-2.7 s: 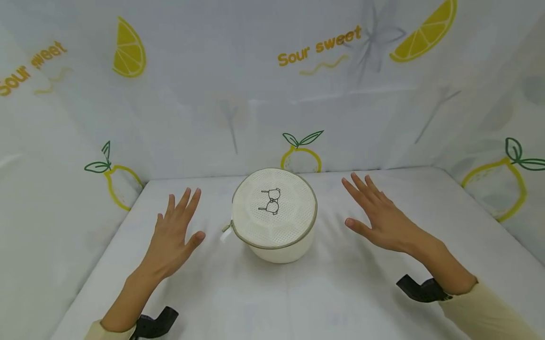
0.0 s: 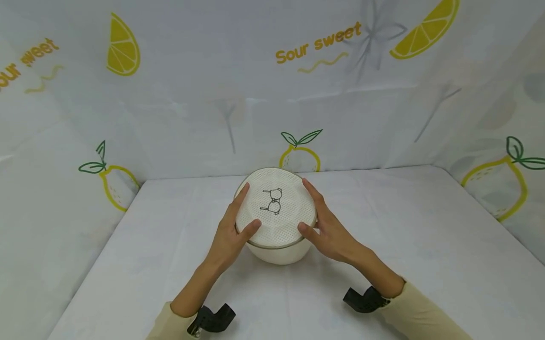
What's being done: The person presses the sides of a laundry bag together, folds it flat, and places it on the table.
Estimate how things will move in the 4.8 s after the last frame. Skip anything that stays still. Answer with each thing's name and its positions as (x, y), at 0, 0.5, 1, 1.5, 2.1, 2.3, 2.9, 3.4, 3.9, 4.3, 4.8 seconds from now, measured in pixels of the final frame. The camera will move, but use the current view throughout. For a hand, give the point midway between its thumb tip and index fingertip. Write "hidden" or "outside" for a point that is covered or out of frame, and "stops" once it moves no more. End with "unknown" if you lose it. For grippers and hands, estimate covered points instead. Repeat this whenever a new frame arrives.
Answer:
round white mesh laundry bag: (276, 214) (275, 216) (274, 216) (275, 217) (275, 218) (275, 218) (276, 222) stops
left hand: (261, 203) (260, 204) (259, 203) (259, 203) (257, 203) (258, 204) (260, 205) (261, 208) (260, 210) (264, 214) (264, 215)

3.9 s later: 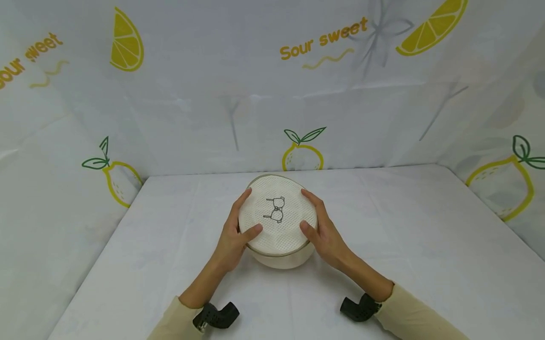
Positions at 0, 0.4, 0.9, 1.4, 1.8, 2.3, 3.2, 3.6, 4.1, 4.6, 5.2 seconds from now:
left hand: (263, 208) (267, 212) (267, 213) (269, 214) (269, 215) (270, 217) (274, 221) (275, 222) (276, 221) stops

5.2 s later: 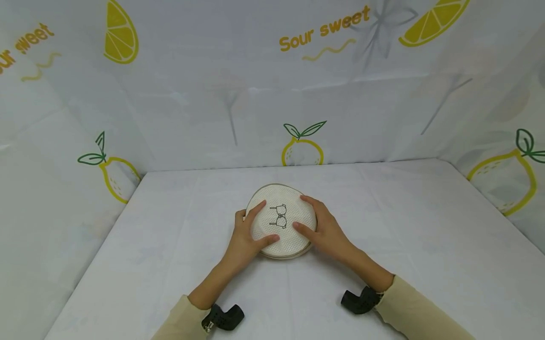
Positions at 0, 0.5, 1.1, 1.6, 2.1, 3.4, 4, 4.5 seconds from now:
left hand: (279, 220) (278, 220) (277, 221) (274, 222) (273, 224) (287, 226) (285, 229) (284, 223)
right hand: (303, 210) (305, 211) (308, 212) (306, 213) (306, 214) (290, 219) (289, 222) (291, 213)

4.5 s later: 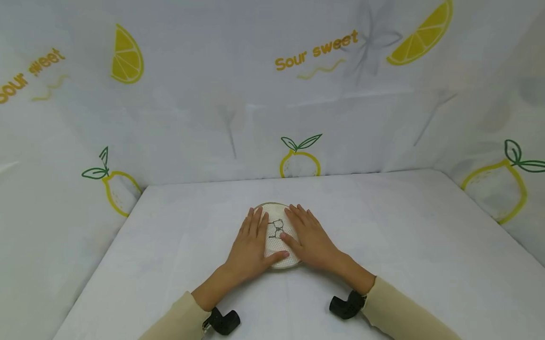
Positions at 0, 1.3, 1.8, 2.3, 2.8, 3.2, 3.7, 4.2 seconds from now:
left hand: (282, 233) (276, 229) (282, 213) (293, 215) (294, 220) stops
right hand: (289, 222) (298, 221) (286, 256) (285, 266) (286, 272) stops

